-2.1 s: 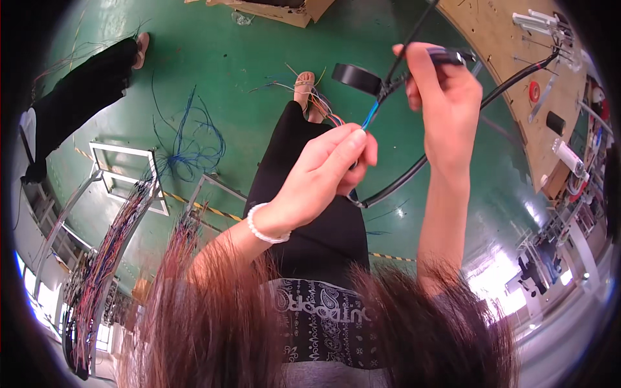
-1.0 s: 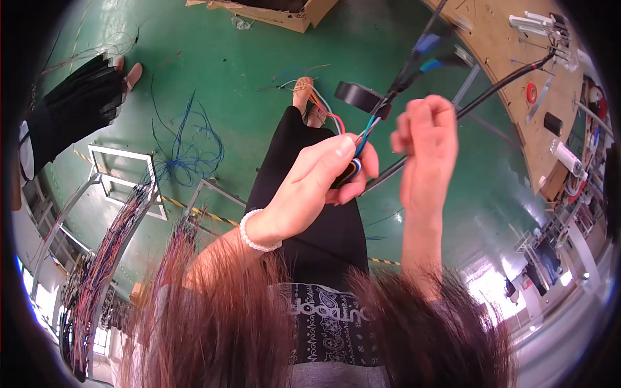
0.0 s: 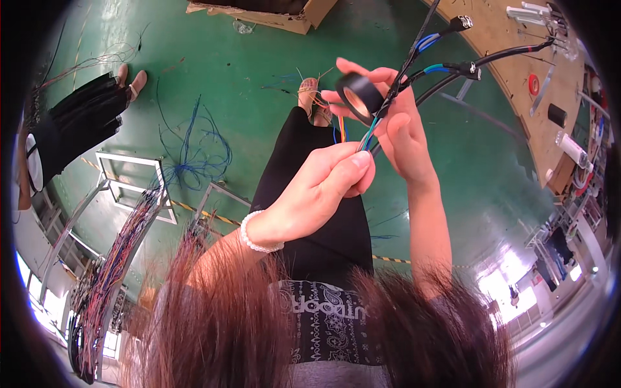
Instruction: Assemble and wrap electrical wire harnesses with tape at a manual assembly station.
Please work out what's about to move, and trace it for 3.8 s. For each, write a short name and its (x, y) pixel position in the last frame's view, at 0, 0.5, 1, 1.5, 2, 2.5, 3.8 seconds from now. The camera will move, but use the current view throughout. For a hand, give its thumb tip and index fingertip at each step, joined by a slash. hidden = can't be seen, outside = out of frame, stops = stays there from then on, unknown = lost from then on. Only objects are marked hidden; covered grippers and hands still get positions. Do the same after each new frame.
black electrical tape roll: (360, 97) (349, 120) (392, 161) (354, 127) (360, 141) (391, 187) (396, 169)
black wire harness with blue-wired branches: (366, 145) (361, 153) (365, 154) (369, 164) (370, 162) (365, 168) (386, 164)
left hand: (365, 152)/(354, 186) (363, 165)/(349, 167) (364, 169)/(358, 164) (371, 176)/(370, 185) (370, 181)/(371, 170) (356, 182)/(363, 173) (375, 181)/(384, 139)
right hand: (407, 121)/(360, 75) (362, 148)/(372, 124) (390, 175)/(367, 142) (396, 135)/(357, 117) (379, 156)/(394, 132) (390, 193)/(393, 190) (432, 142)/(449, 122)

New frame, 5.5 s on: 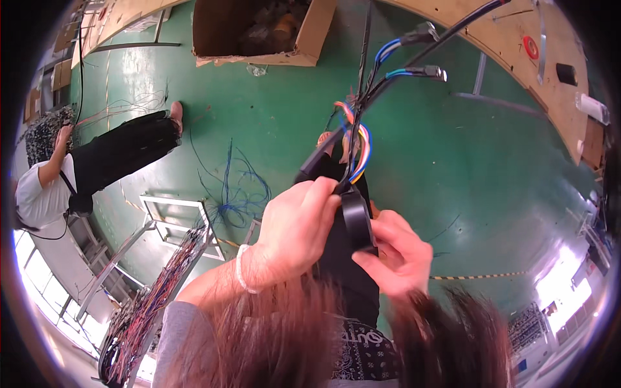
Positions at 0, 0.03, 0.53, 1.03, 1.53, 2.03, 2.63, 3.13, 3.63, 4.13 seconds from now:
black electrical tape roll: (357, 221) (358, 222) (377, 179) (403, 161) (375, 159) (372, 187) (382, 139) (352, 199) (392, 155) (363, 144)
black wire harness with blue-wired branches: (343, 184) (343, 187) (350, 188) (367, 192) (364, 193) (365, 194) (360, 191) (345, 185) (353, 191) (345, 188)
left hand: (336, 198)/(330, 198) (339, 199)/(333, 196) (343, 205)/(340, 195) (355, 207)/(355, 195) (356, 198)/(349, 213) (356, 205)/(341, 217) (352, 208)/(340, 211) (344, 203)/(333, 207) (351, 202)/(338, 221) (334, 207)/(319, 210)
right hand: (350, 251)/(357, 220) (351, 255)/(361, 223) (366, 234)/(373, 174) (401, 173)/(414, 156) (389, 210)/(389, 184) (348, 228)/(362, 150) (415, 153)/(372, 110) (372, 230)/(341, 166) (428, 182)/(388, 113) (353, 156)/(369, 114)

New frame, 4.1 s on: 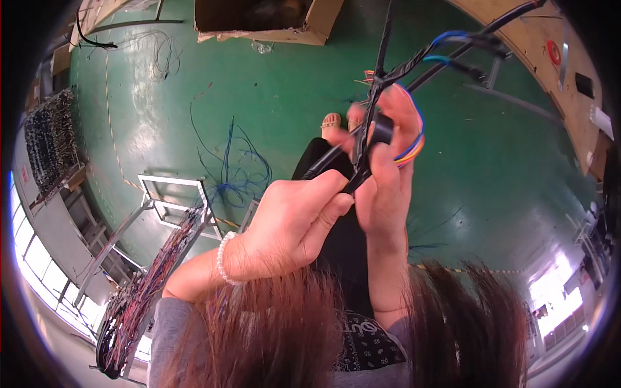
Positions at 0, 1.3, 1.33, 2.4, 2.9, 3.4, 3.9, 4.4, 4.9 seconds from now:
black electrical tape roll: (379, 131) hidden outside (370, 212) (382, 220) (300, 138) (313, 151) (367, 231) (392, 188)
black wire harness with blue-wired branches: (357, 180) (320, 143) (318, 144) (363, 188) (377, 183) (344, 156) (339, 168) (347, 178) (351, 184)
left hand: (343, 201)/(326, 204) (284, 168)/(284, 159) (280, 168)/(279, 158) (352, 207)/(344, 223) (359, 197)/(361, 179) (345, 183)/(343, 189) (321, 167)/(325, 217) (330, 192)/(327, 185) (346, 200)/(341, 186)

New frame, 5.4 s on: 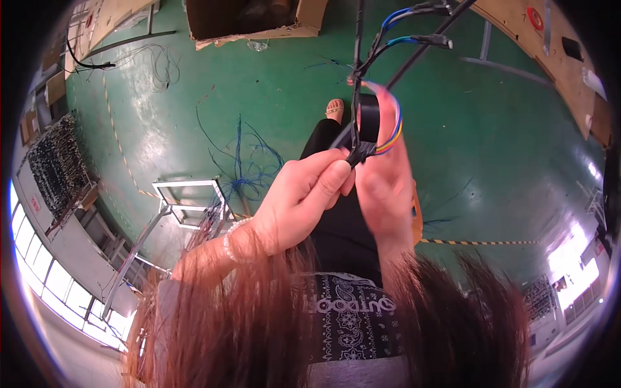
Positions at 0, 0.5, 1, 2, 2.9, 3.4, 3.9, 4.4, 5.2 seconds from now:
black electrical tape roll: (367, 118) (346, 146) (378, 201) hidden hidden hidden hidden hidden hidden
black wire harness with blue-wired branches: (357, 154) (341, 151) (364, 156) (369, 77) hidden (338, 368) outside outside hidden
left hand: (348, 162)/(343, 189) (335, 162)/(329, 175) (345, 167)/(340, 159) (359, 100)/(357, 123) (379, 140)/(361, 129) outside outside outside outside
right hand: (364, 166)/(374, 109) (340, 171)/(350, 126) (388, 168)/(371, 180) unknown

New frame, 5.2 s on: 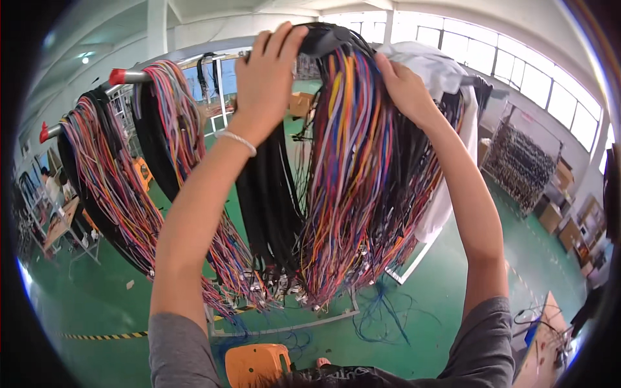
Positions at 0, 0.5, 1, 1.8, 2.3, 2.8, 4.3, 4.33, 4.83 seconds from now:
black wire harness with white connectors: hidden hidden (143, 146) (285, 367) outside hidden hidden hidden hidden
large bundle of black and multicolored harnesses: (320, 145) (302, 168) (258, 194) (258, 194) (258, 194) hidden hidden hidden hidden
left hand: (282, 67)/(303, 30) (320, 53)/(332, 25) (147, 146)/(132, 144) (202, 382)/(217, 320) outside unknown
right hand: (377, 55)/(386, 61) (348, 90)/(348, 77) (303, 160)/(295, 137) (402, 337)/(399, 328) outside unknown

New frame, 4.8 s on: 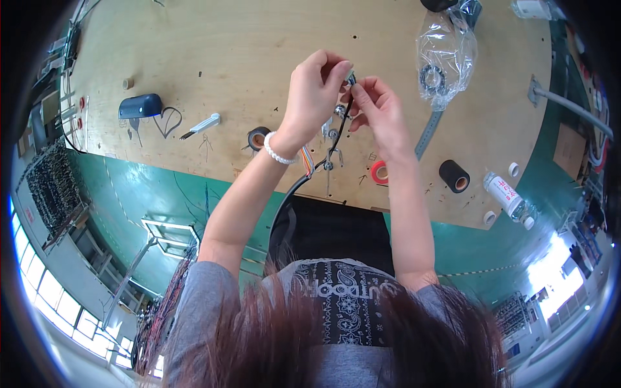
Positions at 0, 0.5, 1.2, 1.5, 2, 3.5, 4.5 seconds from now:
black wire harness with white connectors: (310, 174) (309, 178) (304, 176) (308, 191) (316, 179) (305, 189) (313, 175)
left hand: (347, 63)/(346, 67) (341, 63)/(340, 67) (306, 169)/(307, 163) (319, 180)/(315, 175) (332, 172)/(324, 162) (309, 175)/(307, 172) (319, 136)/(316, 135)
right hand: (353, 85)/(349, 89) (351, 84)/(349, 87) (353, 172)/(351, 156) (349, 153)/(350, 126) (361, 151)/(366, 131) (344, 147)/(348, 129) (341, 141)/(341, 133)

